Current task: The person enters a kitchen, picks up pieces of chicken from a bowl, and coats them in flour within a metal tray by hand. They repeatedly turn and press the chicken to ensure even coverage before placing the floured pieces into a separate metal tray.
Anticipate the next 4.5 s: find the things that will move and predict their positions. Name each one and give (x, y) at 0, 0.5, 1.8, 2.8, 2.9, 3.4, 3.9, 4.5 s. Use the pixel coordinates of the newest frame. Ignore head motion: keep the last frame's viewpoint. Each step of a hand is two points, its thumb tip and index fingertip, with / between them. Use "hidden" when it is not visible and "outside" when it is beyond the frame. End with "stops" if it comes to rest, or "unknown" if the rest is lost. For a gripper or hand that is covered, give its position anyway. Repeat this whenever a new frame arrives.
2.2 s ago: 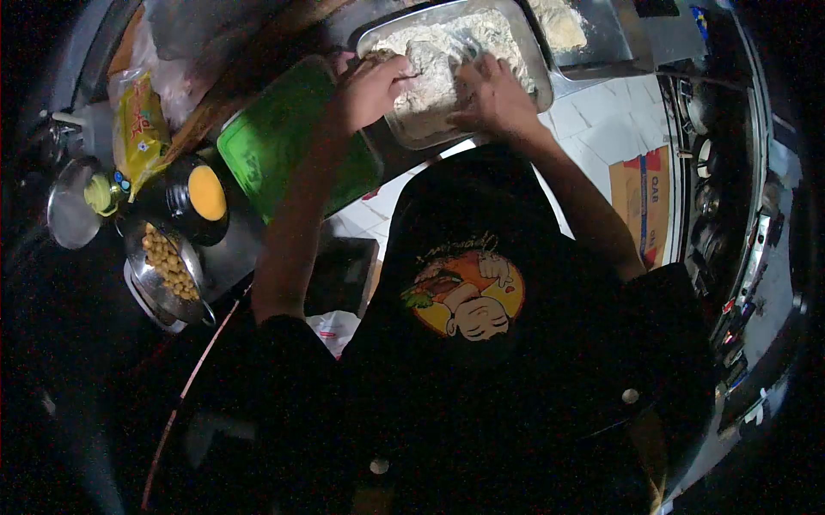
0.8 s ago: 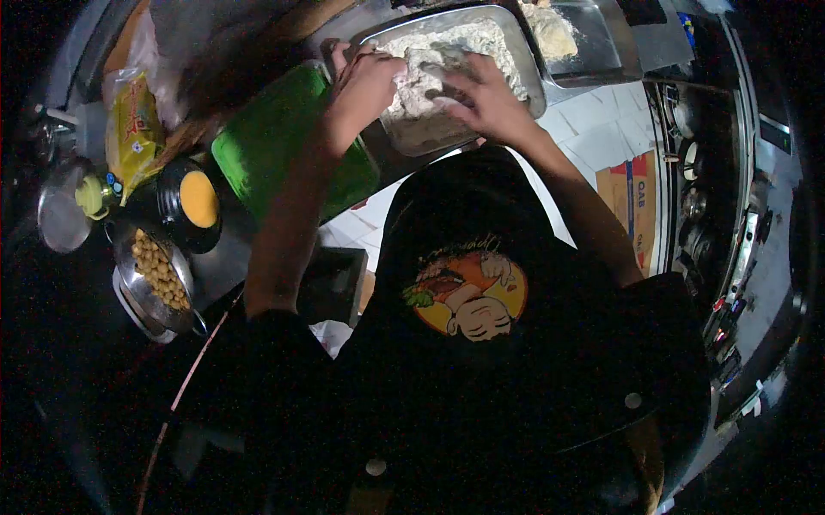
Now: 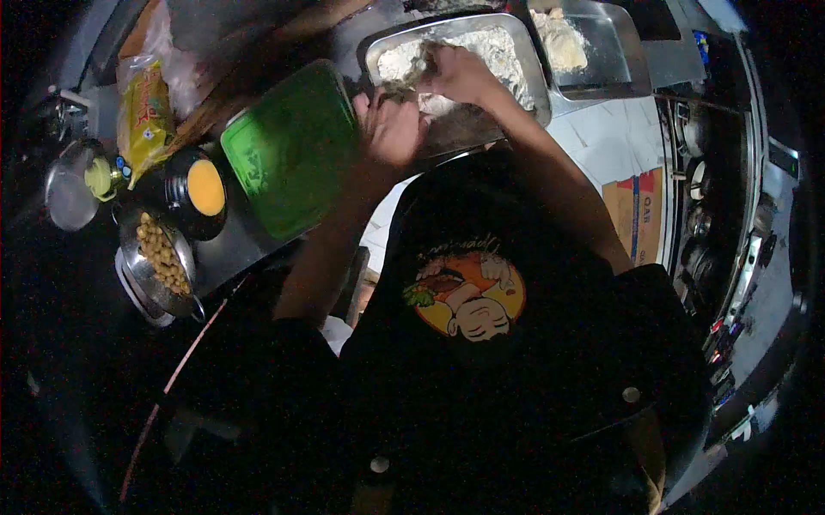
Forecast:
flour-coated chicken piece: (432, 93) (449, 80) (427, 77) (455, 79) (457, 81) (443, 74) (429, 63) (429, 70)
left hand: (422, 116)/(412, 96) (431, 109)/(421, 86) (420, 74)/(409, 63) (445, 82)/(443, 51) (446, 81)/(445, 47) (430, 82)/(428, 59) (415, 46)/(416, 31) (413, 59)/(421, 46)
right hand: (413, 86)/(429, 55) (492, 96)/(485, 59) (438, 120)/(431, 90) (478, 68)/(485, 51) (472, 78)/(481, 62) (468, 77)/(482, 50) (444, 115)/(428, 96) (436, 63)/(439, 43)

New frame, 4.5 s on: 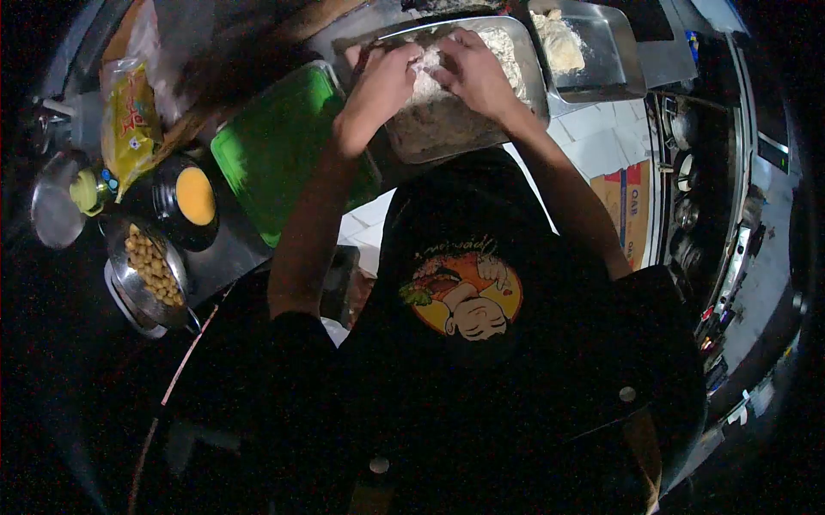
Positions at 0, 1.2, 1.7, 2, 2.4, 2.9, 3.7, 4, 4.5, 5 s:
flour-coated chicken piece: (429, 72) (428, 86) (448, 88) (421, 77) (433, 83) (483, 83) (582, 49) (583, 42) (576, 40) (576, 40)
left hand: (412, 61)/(421, 47) (393, 109)/(395, 88) (396, 112)/(396, 88) (396, 112)/(399, 89) (397, 112)/(398, 86) (434, 111)/(422, 81) (456, 111)/(442, 82) (444, 109)/(437, 79) (486, 79)/(478, 54) outside
right hand: (436, 65)/(439, 44) (447, 97)/(443, 65) (482, 71)/(482, 50) (447, 92)/(441, 59) (451, 100)/(458, 62) (512, 100)/(518, 79) (600, 43)/(587, 47) (609, 39)/(607, 42) (605, 51)/(613, 41) (606, 63)/(611, 43)

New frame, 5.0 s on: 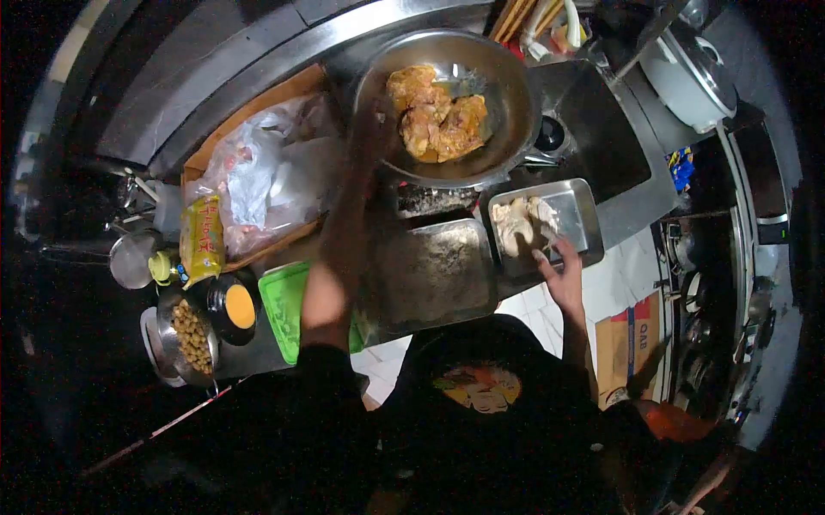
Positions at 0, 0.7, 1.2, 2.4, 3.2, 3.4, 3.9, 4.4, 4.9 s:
marinated chicken piece: (420, 131) (423, 135) (410, 117) (427, 264) (427, 264) (427, 264) (428, 268) (435, 262) (429, 268)
left hand: (397, 103)/(389, 83) (428, 118)/(419, 109) (404, 113)/(401, 115) (370, 296)/(368, 262) (403, 310)/(397, 288) (413, 303)/(407, 280) (404, 282)/(404, 257) (412, 284)/(413, 276) (417, 294)/(404, 277)
right hand: (538, 252)/(547, 230) (570, 278)/(574, 261) (570, 267)/(572, 252) (390, 295)/(383, 275) (456, 298)/(461, 283) (424, 305)/(434, 284) (445, 275)/(447, 258) (443, 298)/(434, 273) (456, 280)/(458, 258)

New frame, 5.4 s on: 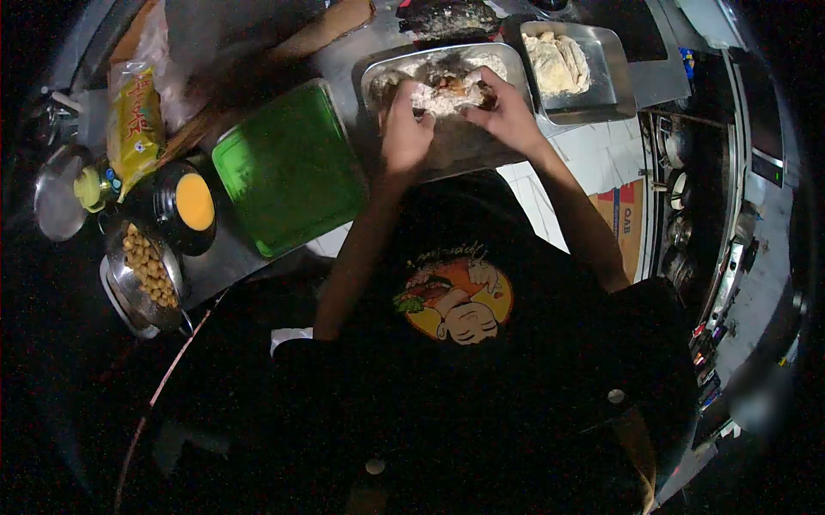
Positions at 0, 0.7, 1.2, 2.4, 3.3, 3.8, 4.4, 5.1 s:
marinated chicken piece: (447, 95) (441, 96) (453, 109) (458, 103) (445, 98) (445, 101) (432, 88) (446, 100)
left hand: (427, 108)/(415, 82) (418, 146)/(416, 122) (440, 118)/(445, 91) (439, 84)/(437, 67) (426, 80)/(443, 68) (410, 58)/(422, 45) (405, 69)/(415, 56) (428, 103)/(433, 78)
right hand: (462, 114)/(462, 76) (466, 150)/(474, 112) (481, 137)/(483, 119) (501, 97)/(505, 81) (459, 85)/(467, 72) (398, 115)/(393, 93) (448, 113)/(445, 90) (460, 107)/(478, 73)

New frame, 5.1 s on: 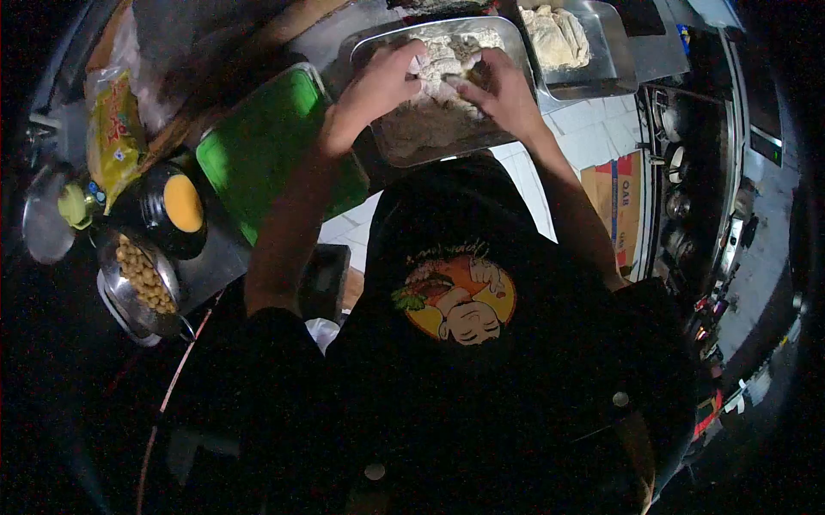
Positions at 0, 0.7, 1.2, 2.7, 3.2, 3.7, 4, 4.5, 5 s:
marinated chicken piece: (441, 77) (433, 71) (429, 68) (449, 78) (446, 80) (440, 69) (439, 73) (455, 82) (458, 81)
left hand: (422, 81)/(426, 55) (402, 63)/(413, 41) (399, 65)/(408, 46) (431, 50)/(443, 32) (424, 48)/(435, 34) (423, 42)/(433, 30) (424, 41)/(433, 32) (427, 54)/(436, 36) (429, 46)/(430, 34)
right hand: (458, 84)/(475, 48) (447, 147)/(420, 137) (455, 113)/(438, 102) (468, 65)/(475, 54) (459, 69)/(467, 51) (418, 144)/(396, 127) (442, 82)/(435, 60) (465, 60)/(475, 36) (463, 57)/(463, 39)

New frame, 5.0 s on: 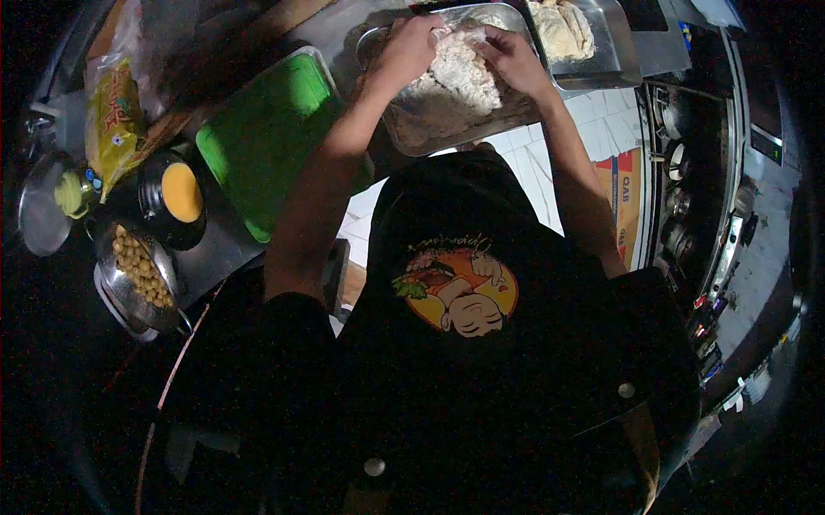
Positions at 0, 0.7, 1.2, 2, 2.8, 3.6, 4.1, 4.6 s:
marinated chicken piece: (464, 70) (464, 76) (451, 70) (449, 66) (445, 56) (433, 56) (432, 61) (435, 52)
left hand: (436, 34)/(437, 22) (441, 53)/(452, 38) (410, 82)/(426, 66) (409, 76)/(420, 56) (418, 104)/(403, 69) (415, 79)/(413, 69) (411, 67)/(409, 42) (426, 86)/(424, 62)
right hand: (470, 45)/(469, 27) (486, 67)/(483, 45) (495, 99)/(487, 81) (497, 77)/(494, 64) (508, 79)/(502, 57) (464, 51)/(459, 31) (445, 65)/(435, 48) (448, 73)/(448, 42)

